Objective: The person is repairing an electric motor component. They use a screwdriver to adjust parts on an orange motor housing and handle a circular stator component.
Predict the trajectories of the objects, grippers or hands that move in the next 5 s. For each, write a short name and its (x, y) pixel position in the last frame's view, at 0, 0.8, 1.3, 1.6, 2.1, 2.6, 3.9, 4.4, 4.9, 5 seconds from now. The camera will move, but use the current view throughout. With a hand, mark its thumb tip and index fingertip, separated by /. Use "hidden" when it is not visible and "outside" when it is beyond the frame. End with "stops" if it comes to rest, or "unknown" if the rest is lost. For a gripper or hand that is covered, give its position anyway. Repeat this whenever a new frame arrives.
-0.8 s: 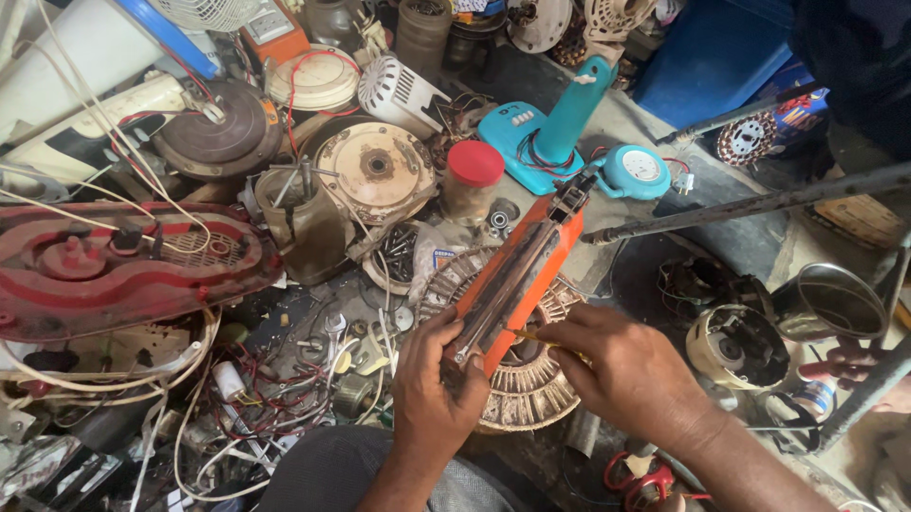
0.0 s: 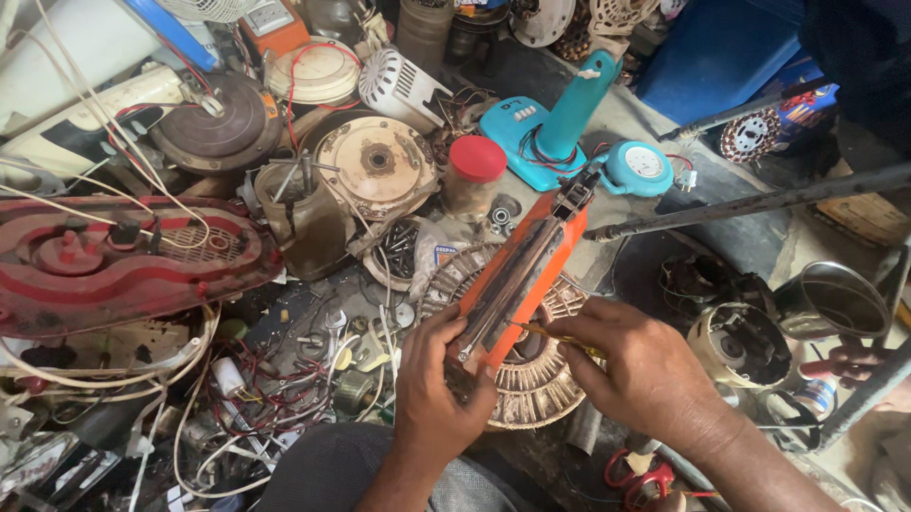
long orange housing with metal strip: (517, 280) (520, 281) (516, 279) (519, 278) (522, 278) (531, 279) (534, 305) stops
small yellow screwdriver: (555, 336) (555, 335) (538, 328) (550, 329) (557, 330) (584, 310) (620, 239) (618, 230) stops
left hand: (484, 365)/(460, 321) (474, 358)/(460, 321) (477, 357)/(457, 320) (478, 356)/(459, 320) (487, 354)/(461, 316) (475, 307)/(471, 293) (564, 231)/(551, 238) (570, 227)/(556, 230) (568, 223)/(550, 224) (563, 266)/(533, 241)
right hand: (571, 354)/(554, 327) (567, 352)/(548, 324) (545, 335)/(540, 319) (537, 344)/(536, 316) (552, 339)/(544, 317) (581, 316)/(579, 305) (585, 244)/(596, 236) (588, 234)/(609, 214) (592, 238)/(609, 219) (595, 235)/(608, 220)

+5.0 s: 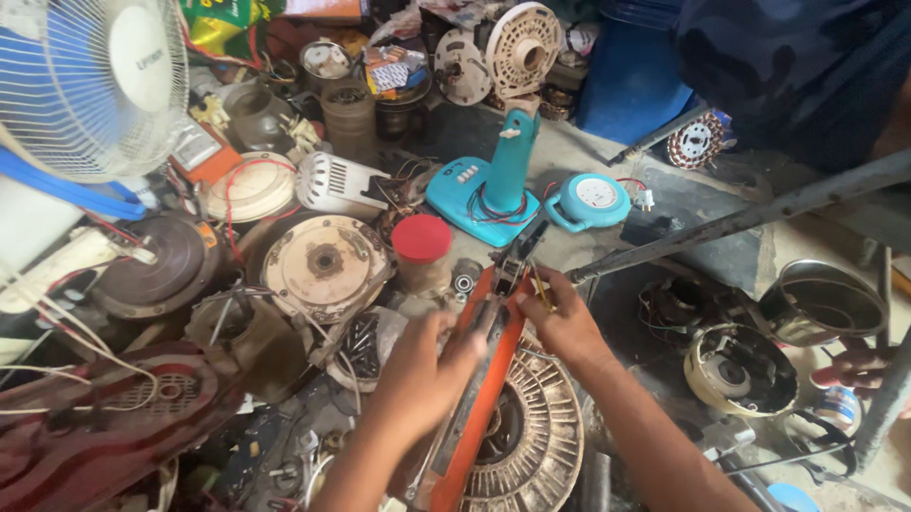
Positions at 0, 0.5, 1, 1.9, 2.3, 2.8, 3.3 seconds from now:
long orange housing with metal strip: (475, 387) (482, 378) (483, 398) (460, 415) (446, 421) (440, 420) (431, 425)
small yellow screwdriver: (539, 287) (567, 310) (591, 320) (523, 418) (478, 483) (456, 474) (447, 473)
left hand: (480, 348)/(451, 323) (457, 468)/(429, 380) (425, 492)/(389, 435) (400, 483)/(380, 451) (394, 487)/(372, 451) stops
right hand: (518, 297)/(534, 274) (532, 315)/(554, 301) (565, 350)/(573, 315) (532, 440)/(516, 398) (485, 504)/(465, 469) (490, 503)/(459, 473) (489, 496)/(454, 475)

